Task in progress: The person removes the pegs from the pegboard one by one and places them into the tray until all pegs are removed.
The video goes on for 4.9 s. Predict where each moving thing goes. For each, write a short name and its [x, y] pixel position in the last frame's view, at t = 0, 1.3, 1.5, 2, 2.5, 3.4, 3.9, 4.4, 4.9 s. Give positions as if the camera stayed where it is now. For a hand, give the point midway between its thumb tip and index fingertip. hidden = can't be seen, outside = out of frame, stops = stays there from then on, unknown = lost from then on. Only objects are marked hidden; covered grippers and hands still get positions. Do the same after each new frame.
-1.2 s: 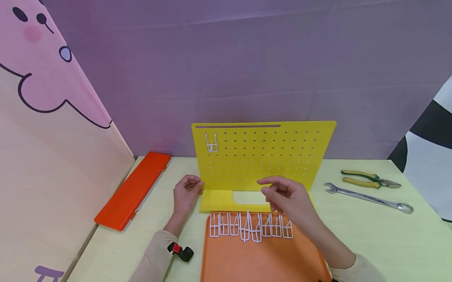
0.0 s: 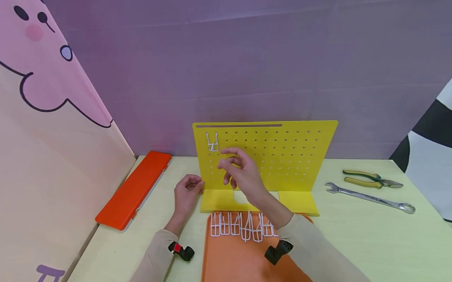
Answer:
white wire peg hook: [213, 143] [212, 143] [212, 143] [211, 146] [220, 153] [249, 167] [265, 177] [282, 191] [299, 209]
right hand: [229, 156] [219, 150] [219, 150] [222, 152] [232, 153] [260, 162] [274, 169] [291, 180] [308, 196]

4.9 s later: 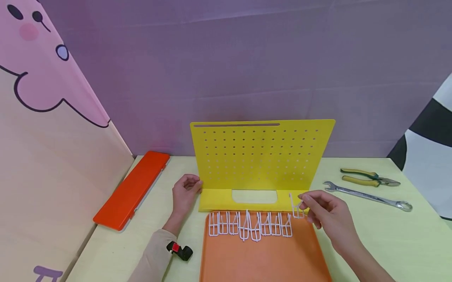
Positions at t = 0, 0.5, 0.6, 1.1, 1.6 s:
white wire peg hook: [297, 208] [301, 223] [300, 225] stops
right hand: [306, 195] [309, 209] [308, 211] [305, 212] [305, 213]

